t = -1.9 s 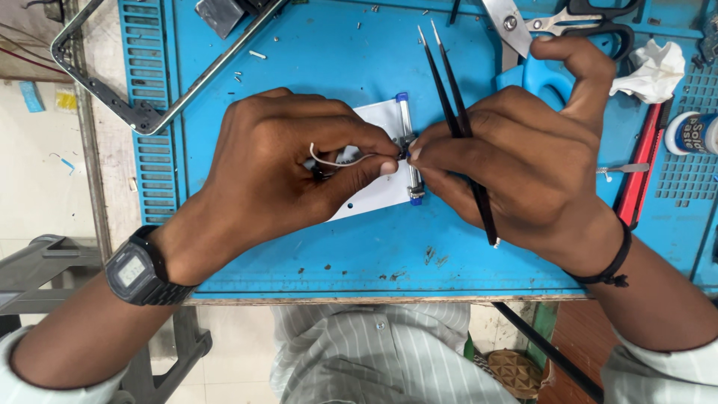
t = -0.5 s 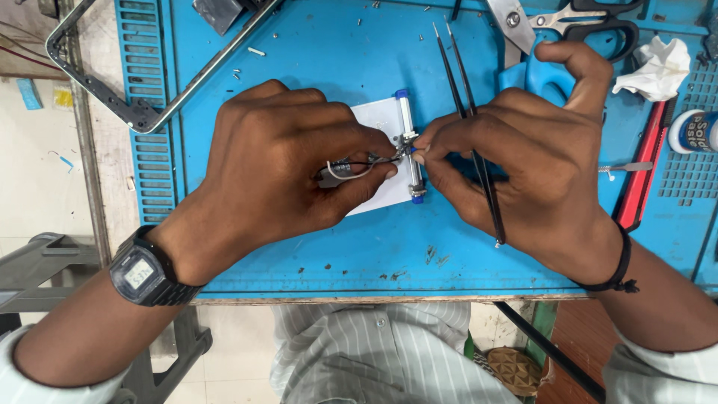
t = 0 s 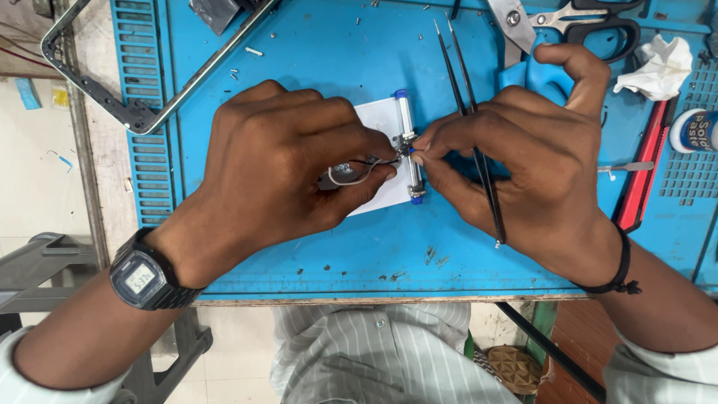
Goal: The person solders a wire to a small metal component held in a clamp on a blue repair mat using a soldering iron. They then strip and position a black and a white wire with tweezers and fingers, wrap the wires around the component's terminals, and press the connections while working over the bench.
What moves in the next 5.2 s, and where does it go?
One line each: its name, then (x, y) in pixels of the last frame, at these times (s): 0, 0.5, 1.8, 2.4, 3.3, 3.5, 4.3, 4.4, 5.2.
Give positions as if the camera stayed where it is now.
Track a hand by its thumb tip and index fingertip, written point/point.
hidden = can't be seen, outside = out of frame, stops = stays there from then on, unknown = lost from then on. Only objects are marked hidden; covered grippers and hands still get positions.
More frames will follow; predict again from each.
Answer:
black tweezers: (472, 132) (487, 123) (500, 116) (497, 117) (509, 134) (535, 132) (576, 117) (569, 120) (567, 134)
small connector with black and white wires: (390, 159) (398, 154) (410, 147) (411, 146) (386, 208) (362, 223) (415, 192) (409, 186) (430, 175)
left hand: (387, 171)/(381, 160) (389, 163)/(389, 148) (404, 159)/(402, 118) (400, 154)/(403, 123) (412, 186)/(418, 182) (418, 201)/(413, 190) (396, 294)/(389, 161) (382, 299)/(373, 160) (414, 179)/(404, 176)
right hand: (427, 149)/(446, 157) (440, 144)/(456, 150) (441, 150)/(461, 135) (438, 155)/(466, 140) (441, 195)/(471, 159) (435, 208)/(489, 155) (450, 179)/(512, 164) (448, 175)/(513, 157) (433, 185)/(493, 173)

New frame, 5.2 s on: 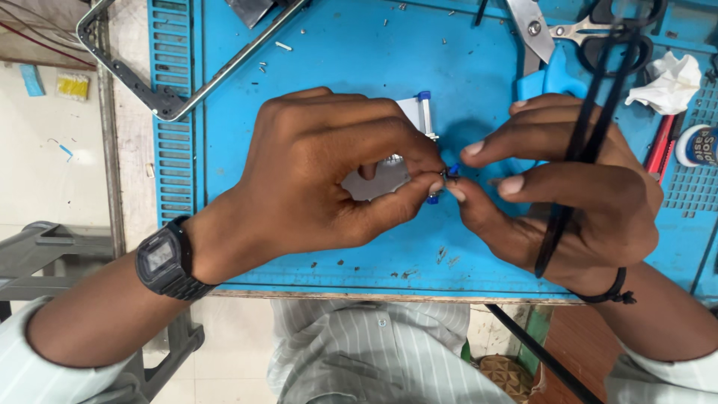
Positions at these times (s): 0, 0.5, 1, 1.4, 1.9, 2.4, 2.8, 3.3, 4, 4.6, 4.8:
black tweezers: (583, 140) (557, 140) (549, 145) (542, 143) (558, 167) (571, 150) (559, 138) (536, 156) (550, 136) (509, 144) (495, 137)
small connector with black and white wires: (447, 175) (443, 169) (441, 166) (440, 168) (440, 193) (444, 175) (443, 170) (440, 186) (436, 167) (414, 154) (417, 153)
left hand: (431, 178)/(421, 175) (432, 172)/(416, 166) (428, 169)/(418, 164) (423, 168)/(415, 164) (431, 198)/(425, 177) (433, 188)/(429, 175) (430, 180)/(429, 169) (428, 199)/(422, 187) (422, 184)/(415, 168) (392, 175)/(364, 173) (392, 175)/(364, 177)
right hand: (447, 186)/(510, 175) (447, 182)/(510, 169) (447, 184)/(497, 176) (446, 181)/(488, 169) (463, 192)/(503, 198) (467, 186)/(520, 186) (454, 178)/(517, 171) (459, 181)/(497, 189) (465, 173)/(503, 170) (454, 159)/(477, 170) (455, 155)/(472, 162)

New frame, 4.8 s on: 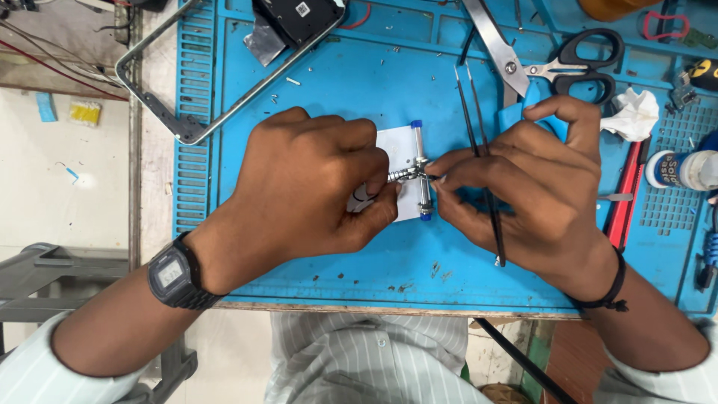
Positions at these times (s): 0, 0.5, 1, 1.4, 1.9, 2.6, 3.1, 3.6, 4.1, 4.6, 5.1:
black tweezers: (481, 159) (466, 168) (496, 163) (497, 167) (491, 178) (573, 160) (613, 107) (573, 123) (501, 155) (510, 141) (494, 148)
small connector with black and white wires: (411, 174) (404, 174) (408, 177) (419, 189) (421, 191) (479, 190) (525, 158) (455, 151) (434, 168) stops
left hand: (388, 194)/(362, 195) (382, 192)/(354, 191) (388, 196)/(378, 169) (417, 204)/(410, 179) (412, 197)/(407, 185) (459, 194)/(454, 185) (503, 182)/(501, 169) (432, 212)/(407, 131) (408, 217)/(386, 166) (384, 183)/(375, 175) (389, 173)/(381, 166)
right hand: (446, 176)/(461, 182) (439, 179)/(448, 186) (459, 179)/(473, 187) (447, 190)/(463, 194) (432, 199)/(457, 199) (482, 188)/(528, 187) (528, 151)/(577, 148) (492, 155)/(538, 143) (446, 169)/(466, 167) (451, 171)/(476, 167) (445, 170)/(460, 169)

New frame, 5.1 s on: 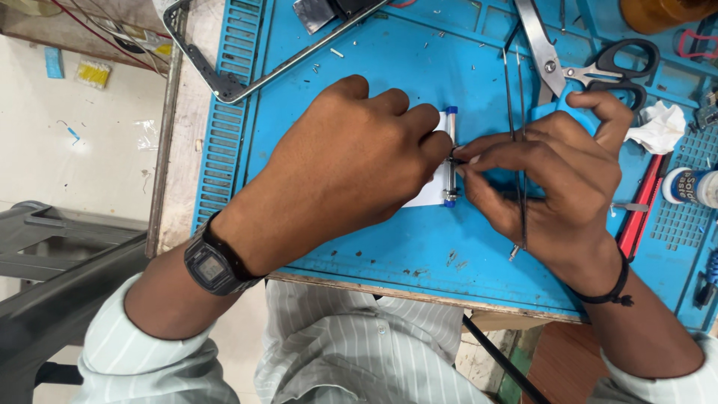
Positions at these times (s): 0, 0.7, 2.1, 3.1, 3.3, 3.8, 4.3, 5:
black tweezers: (518, 146) (503, 155) (530, 152) (550, 155) (538, 148) (499, 157) stops
small connector with black and white wires: (454, 160) (457, 162) (459, 163) (472, 172) (463, 171) (452, 160) (436, 160) (441, 157)
left hand: (412, 160)/(405, 152) (421, 155)/(422, 147) (407, 155)/(423, 147) (432, 171)/(433, 172) (430, 172)/(427, 171) (418, 157)/(416, 150) (399, 164)/(388, 158) (391, 138)/(398, 133)
right hand: (466, 164)/(483, 163) (469, 168)/(483, 173) (489, 169)/(501, 176) (478, 180)/(511, 172) (473, 177)/(500, 172) (465, 164)/(476, 172) stops

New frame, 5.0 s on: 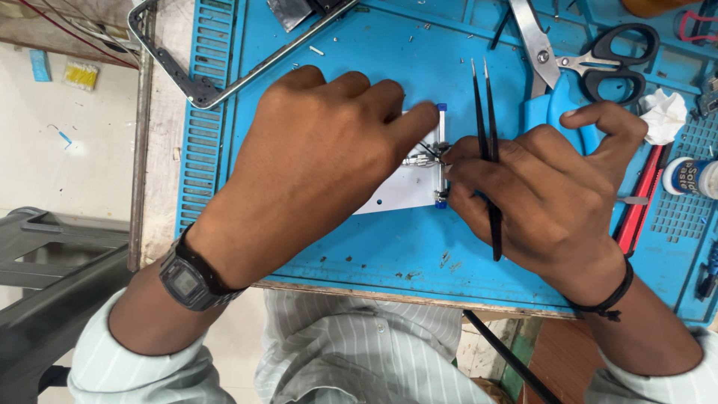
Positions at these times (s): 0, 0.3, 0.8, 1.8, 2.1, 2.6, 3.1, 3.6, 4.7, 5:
black tweezers: (489, 155) (490, 157) (489, 153) (512, 148) (516, 145) (524, 134) (542, 121) (533, 121) (503, 137) (500, 134)
small connector with black and white wires: (433, 155) (432, 153) (431, 158) (445, 154) (443, 154) (447, 151) (456, 150) (452, 149) (438, 152) (436, 151)
left hand: (380, 137)/(387, 132) (376, 152)/(370, 152) (405, 168)/(394, 151) (426, 161)/(424, 153) (428, 159)/(426, 151) (427, 156)/(423, 157) (436, 161)/(429, 161) (427, 156)/(432, 158) (433, 152)/(404, 130) (412, 152)/(407, 122)
right hand: (454, 164)/(465, 169) (457, 163)/(467, 171) (457, 165)/(467, 169) (462, 166)/(483, 165) (464, 161)/(483, 161) (457, 158)/(486, 149) (473, 157)/(504, 126) (468, 156)/(499, 128) (444, 159)/(469, 147) (449, 155)/(473, 149)

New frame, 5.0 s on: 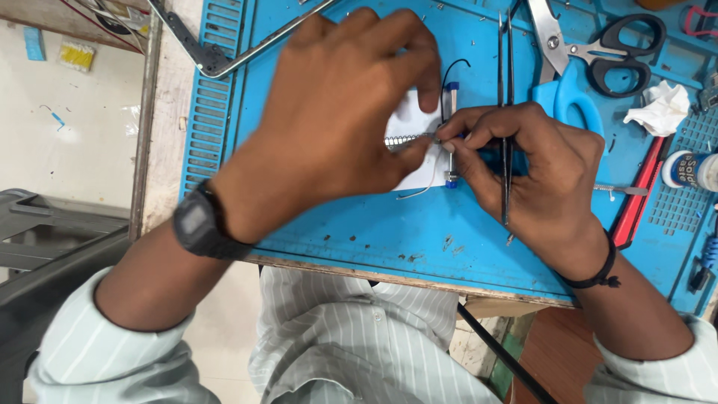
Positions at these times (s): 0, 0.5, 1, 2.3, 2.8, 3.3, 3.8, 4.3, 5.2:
black tweezers: (506, 121) (502, 120) (511, 118) (492, 109) stops
small connector with black and white wires: (442, 136) (441, 137) (446, 135) (456, 133) stops
left hand: (417, 137)/(414, 105) (356, 151)/(357, 138) (373, 151)/(374, 136) (392, 146)/(390, 135) (396, 149)/(394, 137) (387, 147)/(390, 142) (397, 155)/(394, 149) (398, 150)/(395, 143) (398, 148)/(395, 140)
right hand: (454, 141)/(479, 134) (451, 138)/(476, 133) (449, 141)/(478, 127) (474, 140)/(470, 128) (474, 141)/(472, 123) (475, 141)/(472, 123) (480, 143)/(475, 121) (459, 156)/(455, 135) (427, 136)/(435, 122)

